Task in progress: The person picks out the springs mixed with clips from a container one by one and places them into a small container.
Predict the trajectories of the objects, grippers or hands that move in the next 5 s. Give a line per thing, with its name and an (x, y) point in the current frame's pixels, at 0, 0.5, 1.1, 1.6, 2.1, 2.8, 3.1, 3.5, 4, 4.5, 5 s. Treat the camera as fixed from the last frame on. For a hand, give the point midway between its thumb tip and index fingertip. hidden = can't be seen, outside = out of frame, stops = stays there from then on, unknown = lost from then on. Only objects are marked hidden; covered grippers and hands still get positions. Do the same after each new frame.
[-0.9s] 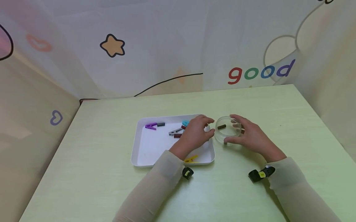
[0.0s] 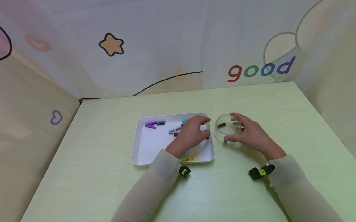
dark green spring: (207, 137) (207, 137) (207, 137) (207, 137) (207, 137) (206, 134) (206, 133) (206, 133) (204, 131) (204, 128) (203, 126)
left hand: (209, 124) (208, 130) (208, 132) (207, 131) (207, 131) (207, 132) (207, 133) (207, 134) (205, 131) (204, 127) (204, 126)

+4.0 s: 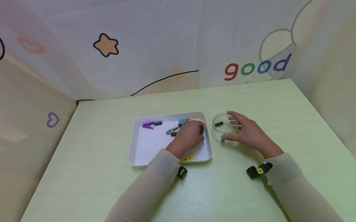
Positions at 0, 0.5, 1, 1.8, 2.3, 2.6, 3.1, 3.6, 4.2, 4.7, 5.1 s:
dark green spring: (201, 130) (201, 128) (200, 126) (201, 124) (202, 123) (205, 122) (208, 121) (211, 121) (214, 120) stops
left hand: (203, 131) (202, 127) (201, 126) (201, 124) (203, 124) (205, 122) (208, 121) (212, 121) (215, 121) stops

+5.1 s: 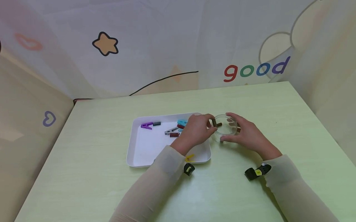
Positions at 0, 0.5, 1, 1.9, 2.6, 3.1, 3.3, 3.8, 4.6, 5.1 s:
dark green spring: (214, 123) (214, 125) (215, 136) stops
left hand: (215, 124) (214, 123) (214, 123) (209, 122) (204, 121) (202, 120) (202, 121) (199, 123) (194, 122) (194, 126)

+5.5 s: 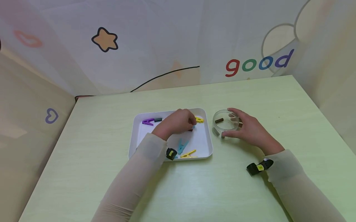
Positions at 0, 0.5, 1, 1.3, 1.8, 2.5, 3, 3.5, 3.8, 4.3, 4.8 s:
red spring: (190, 130) (190, 130) (190, 130) (191, 130) (192, 131) hidden hidden hidden (198, 126) (200, 123) (203, 120)
left hand: (195, 125) (195, 126) (194, 128) (194, 128) (192, 129) (194, 126) (193, 128) (196, 127) (199, 125) (201, 124) (204, 121)

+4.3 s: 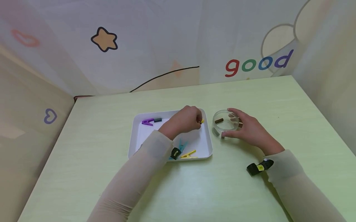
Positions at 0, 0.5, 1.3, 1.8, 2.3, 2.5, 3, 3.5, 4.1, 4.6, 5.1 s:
red spring: (200, 123) (203, 121) (207, 118) (210, 117) (213, 116) (214, 116) (217, 116) (219, 117) (220, 118) (221, 119) (224, 127)
left hand: (201, 124) (204, 121) (208, 119) (211, 118) (214, 118) (214, 118) (218, 118) (219, 118) stops

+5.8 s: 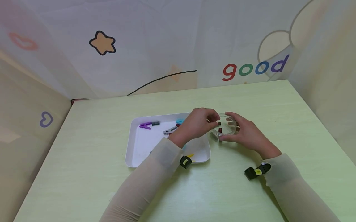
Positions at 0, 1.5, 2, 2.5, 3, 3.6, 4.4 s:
left hand: (218, 122) (209, 120) (205, 120) (202, 120) (201, 121) (199, 122) (194, 122)

